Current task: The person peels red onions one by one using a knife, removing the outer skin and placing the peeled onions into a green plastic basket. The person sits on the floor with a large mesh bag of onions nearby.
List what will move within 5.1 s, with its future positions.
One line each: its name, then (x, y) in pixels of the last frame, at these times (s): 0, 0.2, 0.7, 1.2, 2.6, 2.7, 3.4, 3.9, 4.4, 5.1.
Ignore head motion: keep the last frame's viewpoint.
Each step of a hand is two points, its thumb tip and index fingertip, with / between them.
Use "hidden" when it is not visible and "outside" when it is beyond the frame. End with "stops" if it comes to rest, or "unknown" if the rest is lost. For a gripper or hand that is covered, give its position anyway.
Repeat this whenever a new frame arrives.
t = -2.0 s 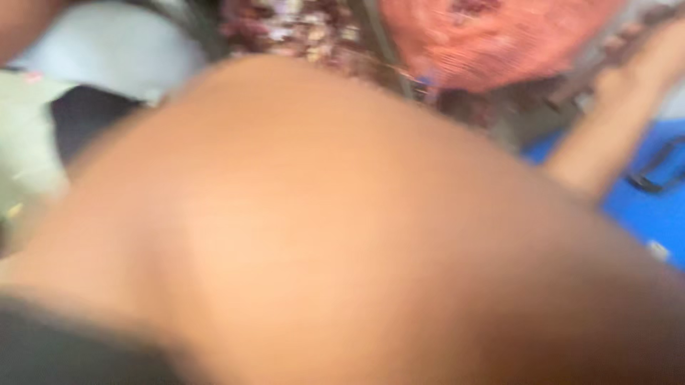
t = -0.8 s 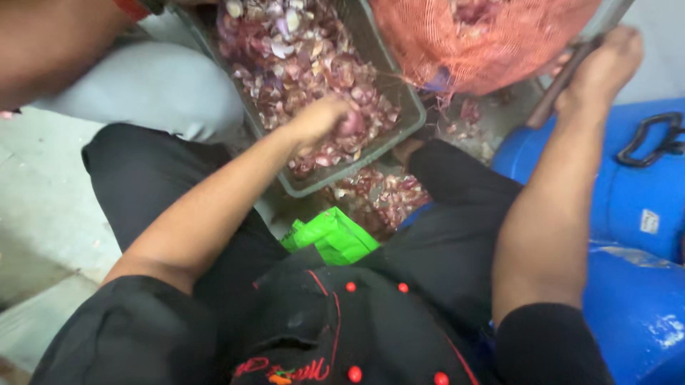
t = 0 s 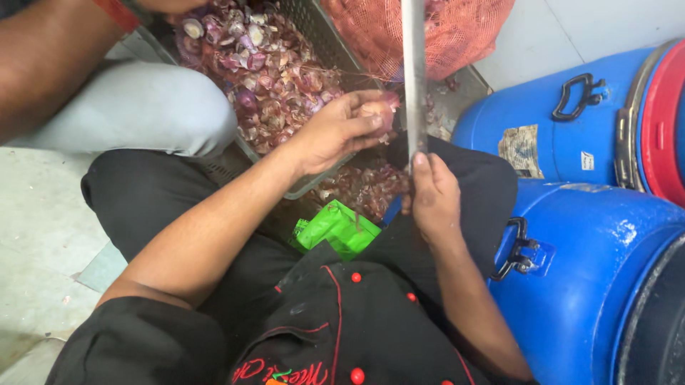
long steel knife: (414, 80) (401, 82) (389, 88) (371, 83) (377, 59) (375, 61) (365, 63) (357, 59) (360, 60) (420, 63)
red onion: (377, 115) (379, 121) (374, 120) (370, 120) (356, 107) (358, 107) (357, 112) (366, 118) (372, 117) (370, 106)
left hand: (379, 119)/(384, 94) (382, 122)/(394, 105) (377, 123)/(386, 106) (377, 124)/(382, 112) (354, 96)/(360, 84) (356, 97)/(364, 87) (364, 108)/(370, 95) (367, 115)/(375, 100) (361, 107)/(374, 99) (366, 102)/(375, 81)
right hand: (419, 155)/(407, 173) (409, 153)/(399, 173) (399, 165)/(389, 186) (384, 152)/(375, 170) (387, 115)/(377, 137) (385, 115)/(377, 138) (378, 132)/(368, 148) (377, 130)/(365, 138) (378, 129)/(365, 143) (395, 126)/(404, 126)

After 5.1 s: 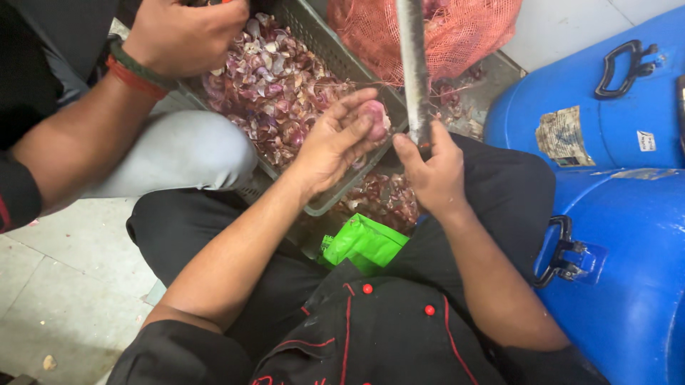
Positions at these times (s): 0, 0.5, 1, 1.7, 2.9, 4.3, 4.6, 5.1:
long steel knife: (414, 70) (347, 88) (394, 69) (360, 82) (316, 106) (396, 71) (395, 71) (388, 77)
red onion: (371, 120) (385, 121) (382, 119) (382, 142) (397, 132) (359, 102) (380, 119) (390, 140)
left hand: (366, 118)/(373, 94) (372, 119)/(385, 102) (376, 134)/(381, 94) (391, 162)/(399, 117) (378, 141)/(392, 107) (361, 114)/(353, 81) (376, 143)/(381, 95) (384, 167)/(394, 112)
right hand: (399, 137)/(410, 134) (388, 149)/(397, 155) (422, 139)/(423, 147) (411, 146)/(412, 150) (392, 163)/(405, 166) (402, 143)/(413, 140) (416, 133)/(415, 141) (394, 155)/(408, 144)

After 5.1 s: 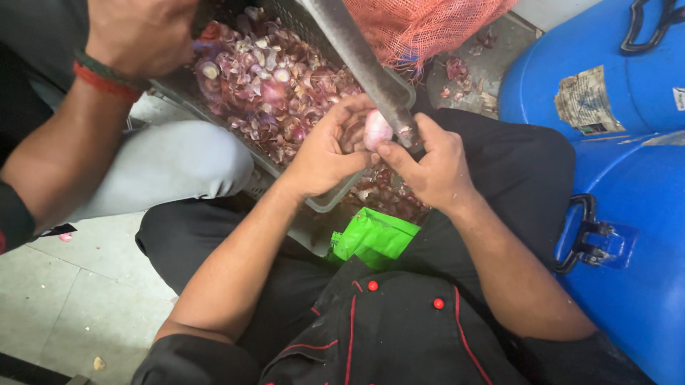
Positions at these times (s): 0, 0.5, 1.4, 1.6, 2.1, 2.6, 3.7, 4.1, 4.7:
long steel knife: (362, 64) (354, 68) (290, 145) (335, 67) (317, 105) (301, 146) (304, 86) (310, 100) (319, 120)
left hand: (374, 161)/(376, 101) (376, 160)/(378, 102) (376, 159)/(378, 101) (373, 158)/(376, 104) (375, 158)/(378, 107) (379, 163)/(381, 109) (384, 164)/(382, 116) (381, 160)/(383, 111) (378, 161)/(382, 109)
right hand: (380, 147)/(396, 132) (383, 148)/(403, 143) (375, 168)/(402, 165) (386, 149)/(409, 148) (384, 157)/(408, 158) (382, 169)/(406, 168) (388, 145)/(415, 143) (384, 156)/(415, 153) (382, 159)/(417, 153)

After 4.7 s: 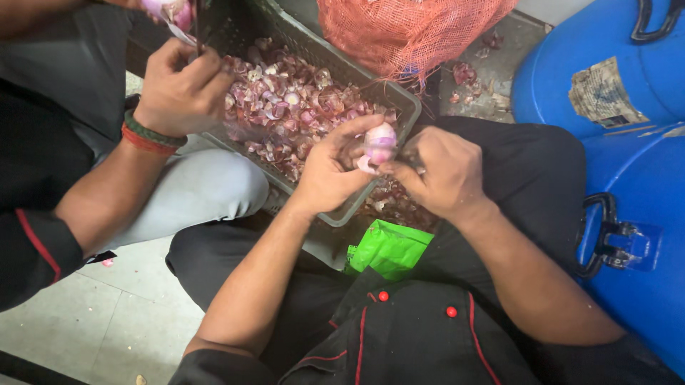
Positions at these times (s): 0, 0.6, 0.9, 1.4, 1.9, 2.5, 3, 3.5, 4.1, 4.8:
long steel knife: (316, 139) (311, 128) (307, 153) (300, 194) (299, 169) (305, 166) (310, 162) (309, 175) (308, 169) (347, 73)
right hand: (380, 169)/(414, 160) (393, 154)/(423, 155) (381, 177)/(415, 167) (386, 171)/(411, 163) (382, 166)/(413, 158) (395, 170)/(420, 149) (391, 172)/(422, 156) (392, 168)/(420, 161) (387, 168)/(424, 157) (404, 152)/(415, 135)

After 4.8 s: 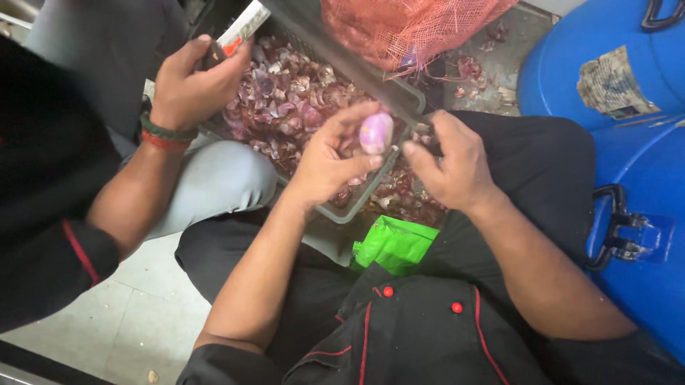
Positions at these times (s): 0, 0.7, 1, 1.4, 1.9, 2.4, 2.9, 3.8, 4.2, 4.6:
long steel knife: (348, 66) (313, 108) (299, 125) (313, 136) (314, 129) (319, 149) (321, 120) (317, 135) (320, 112) (324, 90)
red onion: (376, 133) (379, 134) (387, 139) (383, 135) (387, 140) (386, 138) (385, 138) (376, 121) (383, 140) (383, 141)
left hand: (379, 163)/(375, 106) (379, 167)/(373, 106) (384, 168)/(385, 112) (383, 164)/(383, 110) (376, 168)/(393, 119) (378, 166)/(388, 113) (376, 165)/(389, 119) (379, 154)/(372, 96) (377, 166)/(385, 114) (380, 167)/(389, 119)
right hand: (406, 146)/(418, 129) (390, 158)/(419, 149) (386, 159)/(422, 145) (389, 160)/(417, 149) (393, 162)/(427, 152) (393, 167)/(431, 158) (393, 167)/(418, 155) (390, 167)/(417, 158) (389, 160)/(422, 145) (396, 152)/(423, 141)

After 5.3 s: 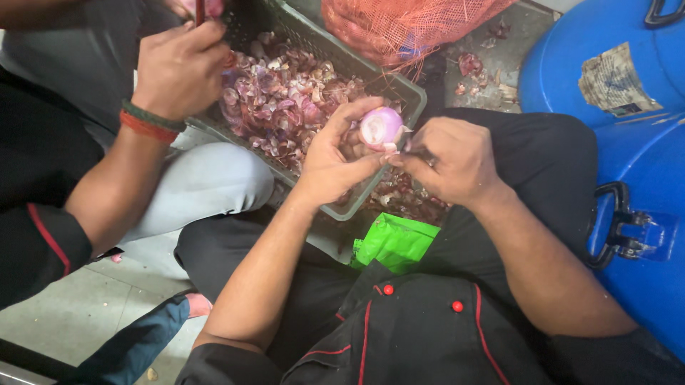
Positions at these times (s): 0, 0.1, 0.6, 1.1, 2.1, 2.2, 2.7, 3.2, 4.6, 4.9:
long steel knife: (308, 150) (306, 158) (295, 200) (294, 116) (285, 110) (284, 109) (264, 212) (239, 203) hidden hidden
red onion: (381, 128) (382, 129) (386, 128) (377, 135) (351, 130) (351, 139) (319, 135) (294, 123) (301, 119) (299, 107)
left hand: (383, 159)/(376, 104) (383, 159)/(378, 106) (382, 158)/(375, 108) (379, 164)/(376, 108) (360, 160)/(347, 108) (360, 165)/(351, 118) (330, 157)/(310, 110) (304, 146)/(282, 101) (315, 137)/(290, 103) (310, 136)/(283, 92)
right hand: (394, 162)/(419, 151) (394, 157)/(424, 140) (389, 179)/(415, 168) (384, 153)/(411, 135) (372, 166)/(403, 149) (369, 163)/(400, 136) (343, 163)/(361, 137) (323, 145)/(334, 127) (311, 131)/(326, 102) (322, 135)/(335, 119)

